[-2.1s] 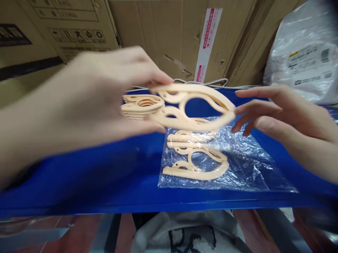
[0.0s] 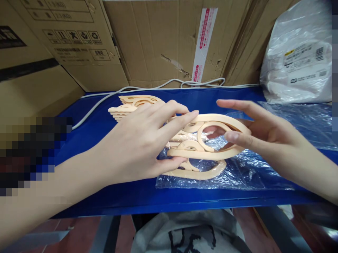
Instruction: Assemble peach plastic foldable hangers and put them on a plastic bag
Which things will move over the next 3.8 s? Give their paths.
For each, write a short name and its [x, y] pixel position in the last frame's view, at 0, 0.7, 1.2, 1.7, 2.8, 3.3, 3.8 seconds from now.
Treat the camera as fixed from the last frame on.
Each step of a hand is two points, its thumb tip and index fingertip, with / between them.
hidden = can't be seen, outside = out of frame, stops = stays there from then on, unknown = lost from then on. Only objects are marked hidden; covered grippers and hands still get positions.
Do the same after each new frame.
peach plastic foldable hanger: [203, 137] hidden hidden [256, 132] [202, 154] [198, 154] [196, 153]
clear plastic bag: [227, 163] [227, 163] [220, 148] [221, 143] [215, 142] stops
left hand: [182, 150]/[197, 117] [164, 171]/[177, 131] [165, 173]/[171, 138] [168, 167]/[173, 133] [168, 162]/[160, 168] [165, 163]/[161, 167] [167, 160]/[161, 166]

